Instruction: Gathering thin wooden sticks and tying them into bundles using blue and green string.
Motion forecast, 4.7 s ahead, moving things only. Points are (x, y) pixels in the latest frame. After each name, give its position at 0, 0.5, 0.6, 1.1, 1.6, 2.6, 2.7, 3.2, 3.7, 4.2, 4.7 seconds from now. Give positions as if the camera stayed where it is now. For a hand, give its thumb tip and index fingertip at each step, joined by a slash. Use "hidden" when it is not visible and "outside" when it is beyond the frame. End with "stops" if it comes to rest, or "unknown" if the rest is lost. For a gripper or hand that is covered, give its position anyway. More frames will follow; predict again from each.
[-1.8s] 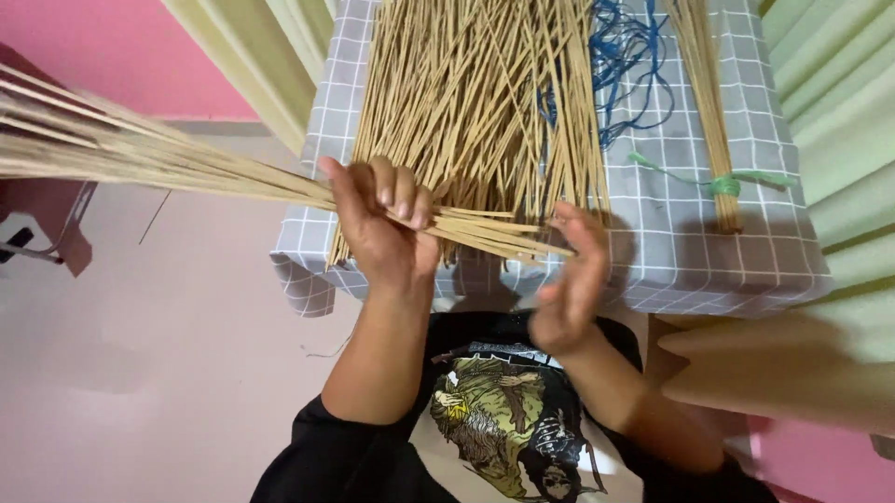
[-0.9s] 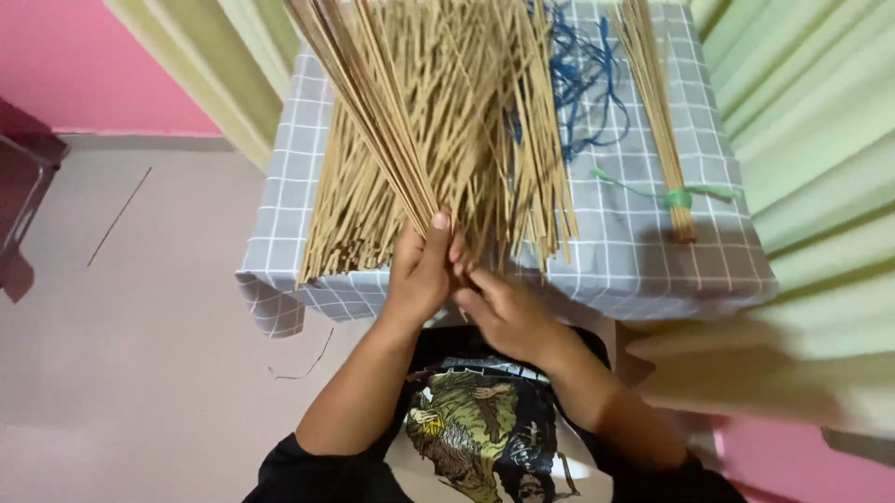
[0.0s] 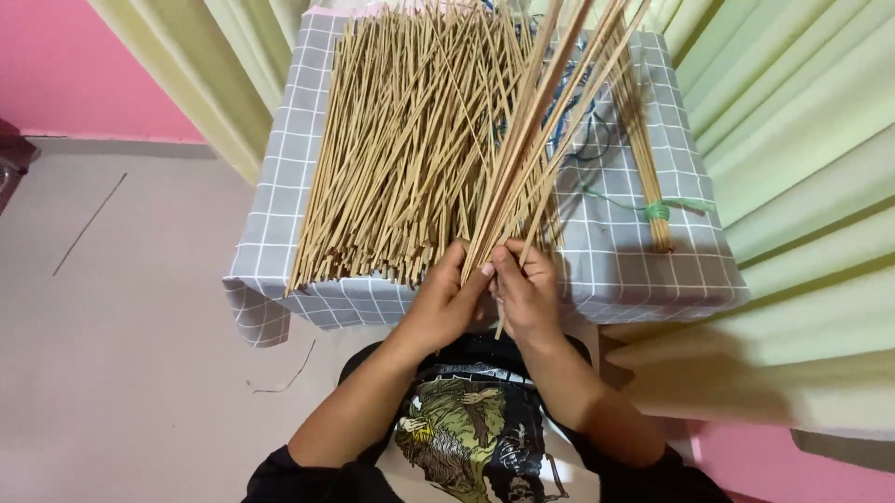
bundle of thin wooden sticks: (531, 140) (438, 151) (449, 147) (466, 146) (486, 161) (447, 170) (479, 163) (467, 169) (552, 196) (610, 171) (596, 163)
left hand: (485, 268)/(490, 266) (448, 250)/(455, 254) (461, 256)/(465, 261) (474, 257)/(484, 259) (482, 264)/(489, 274) (459, 257)/(474, 271) (473, 266)/(482, 283) (464, 262)/(482, 276) (486, 274)/(493, 303) (479, 269)/(489, 300) (484, 280)/(484, 312)
right hand: (499, 249)/(493, 247) (569, 221)/(551, 222) (547, 226)/(529, 226) (539, 221)/(528, 230) (494, 238)/(501, 249) (552, 231)/(537, 229) (526, 240)/(515, 232) (546, 234)/(531, 237) (504, 250)/(502, 251) (536, 233)/(523, 229) (500, 248)/(502, 241)

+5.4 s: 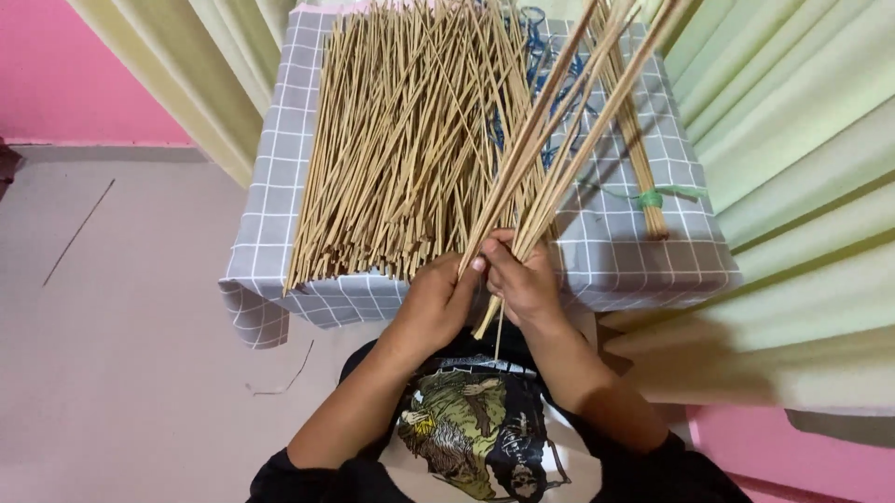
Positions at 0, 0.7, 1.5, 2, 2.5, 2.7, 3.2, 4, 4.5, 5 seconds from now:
bundle of thin wooden sticks: (580, 154) (596, 161) (644, 154) (665, 166) (657, 159) (658, 154) (528, 171) (712, 154) (741, 176) (639, 178)
left hand: (477, 266)/(471, 296) (488, 275)/(483, 310) (474, 263)/(472, 303) (474, 258)/(473, 294) (475, 256)/(472, 287) (473, 257)/(472, 282) (463, 247)/(466, 259) (445, 246)/(458, 262) (443, 247)/(457, 265) (451, 251)/(470, 282)
right hand: (491, 235)/(493, 234) (496, 237)/(499, 234) (528, 228)/(510, 243) (520, 237)/(505, 250) (523, 236)/(507, 246) (525, 234)/(508, 245) (477, 270)/(478, 271) (645, 175)/(637, 202) (614, 204)/(610, 221) (529, 248)/(510, 245)

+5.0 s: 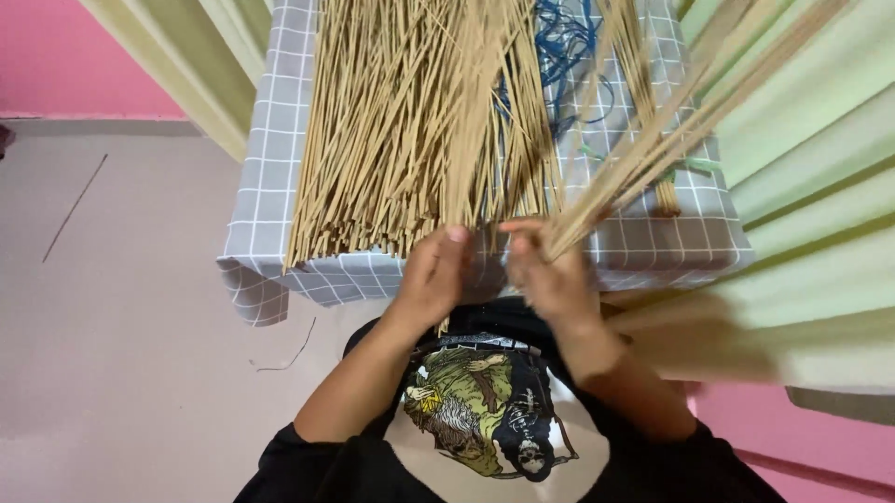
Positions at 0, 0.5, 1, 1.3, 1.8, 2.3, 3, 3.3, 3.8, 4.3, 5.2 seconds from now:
bundle of thin wooden sticks: (650, 151) (543, 122) (572, 119) (654, 118) (631, 109) (622, 109) (638, 113) (631, 104) (657, 146) (661, 151) (627, 139)
left hand: (452, 228)/(472, 260) (476, 240)/(469, 261) (467, 233)/(476, 256) (467, 234)/(466, 265) (450, 226)/(462, 262) (482, 238)/(465, 267) (474, 229)/(478, 253) (478, 233)/(478, 250) (455, 224)/(466, 253) (476, 232)/(477, 261) (495, 254)/(483, 267)
right hand: (533, 226)/(513, 222) (483, 216)/(479, 221) (488, 209)/(480, 215) (523, 195)/(512, 191) (523, 199)/(501, 202) (488, 217)/(484, 224) (486, 217)/(480, 221) (497, 206)/(491, 225) (530, 200)/(513, 199) (520, 205)/(508, 209) (497, 219)/(497, 229)

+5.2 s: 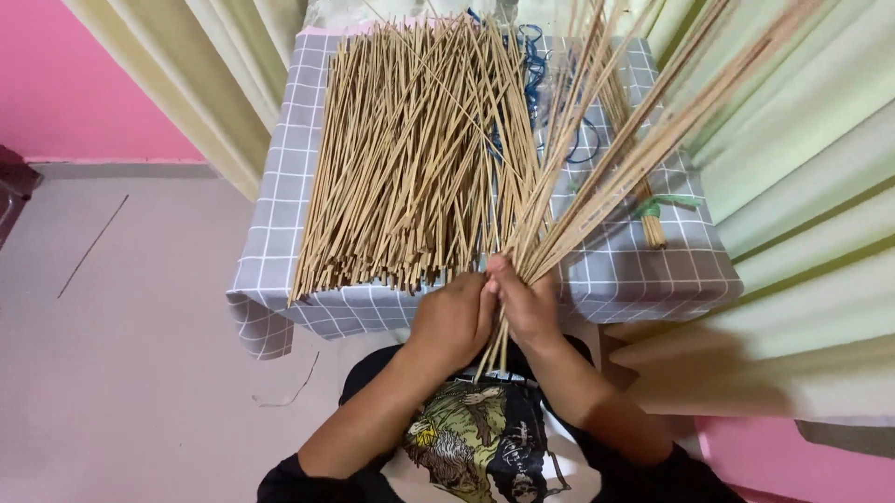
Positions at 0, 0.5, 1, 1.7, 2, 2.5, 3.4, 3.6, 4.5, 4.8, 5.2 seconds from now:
bundle of thin wooden sticks: (615, 175) (770, 157) (513, 151) (273, 191) (477, 143) (670, 101) (643, 109) (593, 113) (655, 121) (609, 116) (614, 125)
small handful of wooden sticks: hidden hidden hidden hidden hidden (317, 175) (281, 92) (477, 146) (514, 163) (491, 158) (474, 159)
left hand: (494, 284)/(484, 297) (496, 293)/(491, 294) (508, 306)/(479, 220) (408, 256)/(412, 300) (418, 241)/(411, 193) (313, 194)/(302, 206) (283, 171)/(296, 180) (437, 236)/(447, 253) (482, 267)/(490, 283) stops
right hand: (496, 250)/(496, 260) (708, 150)/(698, 179) (508, 270)/(513, 260) (449, 351)/(474, 355) (500, 298)/(511, 321) (614, 205)/(600, 231) (597, 218)/(590, 240) (531, 239)/(518, 245) (497, 248)/(496, 244) stops

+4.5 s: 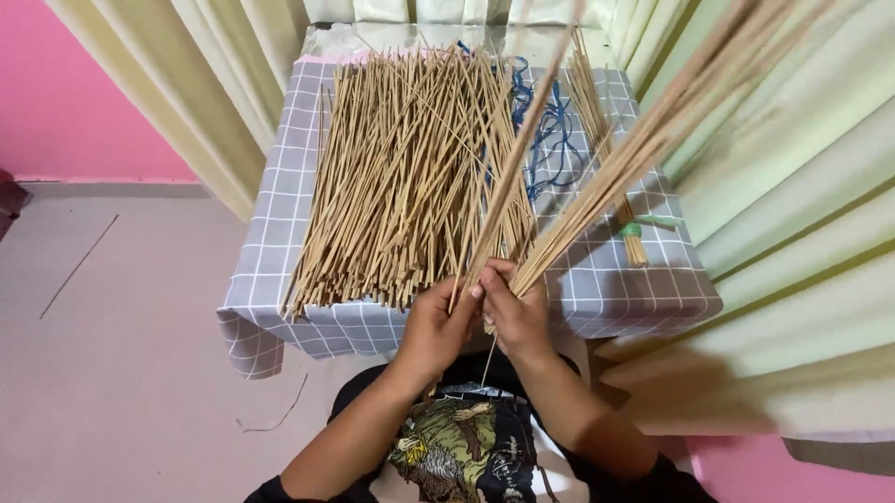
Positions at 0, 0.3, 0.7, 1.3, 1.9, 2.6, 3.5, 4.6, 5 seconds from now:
bundle of thin wooden sticks: (636, 154) (594, 148) (599, 156) (612, 180) (599, 179) (615, 177) (620, 175) (715, 198) (702, 172)
small handful of wooden sticks: (506, 189) (484, 184) (468, 184) (454, 204) (495, 222) (478, 230) (501, 241) hidden hidden
left hand: (475, 287)/(482, 302) (470, 282)/(483, 298) (471, 285)/(478, 298) (452, 281)/(466, 295) (474, 295)/(490, 308) (474, 295)/(486, 318) (478, 298)/(482, 328) (500, 329)/(492, 308) (503, 329)/(498, 316)
right hand: (489, 268)/(488, 265) (485, 264)/(484, 265) (488, 264)/(485, 264) (522, 258)/(508, 274) (493, 268)/(489, 279) (511, 262)/(504, 267) (509, 267)/(508, 253) (653, 215)/(650, 195) (614, 217)/(612, 226)

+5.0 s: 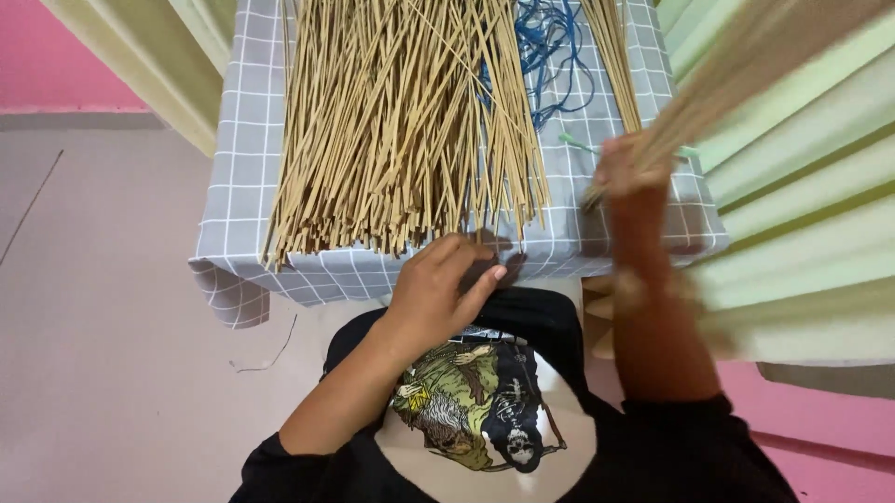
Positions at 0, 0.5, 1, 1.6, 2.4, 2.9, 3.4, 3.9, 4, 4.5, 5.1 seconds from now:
bundle of thin wooden sticks: (720, 84) (685, 69) (240, 67) (193, 98) (160, 159) (147, 131) (159, 132) (161, 183) (165, 177) (161, 161) (161, 143)
single thin wooden stick: (468, 73) (468, 73) (468, 73) (468, 73) (468, 73) (459, 57) (207, 138) (232, 176) (221, 136) (207, 90) (229, 80)
single thin wooden stick: hidden hidden hidden hidden hidden hidden hidden hidden (507, 89) (504, 93) (517, 114)
left hand: (495, 273)/(490, 258) (498, 267)/(491, 250) (349, 120)/(378, 162) (359, 138)/(384, 184) (325, 189)/(355, 238) (323, 180)/(333, 234) (366, 196)/(366, 212) (314, 189)/(362, 230) (319, 191)/(358, 239) (335, 196)/(358, 248) (341, 193)/(360, 246)
right hand: (616, 142)/(613, 153) (595, 145)/(589, 158) (428, 265)/(442, 247) (450, 234)/(458, 220) (428, 278)/(432, 249) (512, 123)/(514, 118) (482, 183)/(467, 186) (475, 184)/(466, 199) (482, 142)/(500, 158) (500, 144)/(511, 169) (516, 149)/(517, 175)

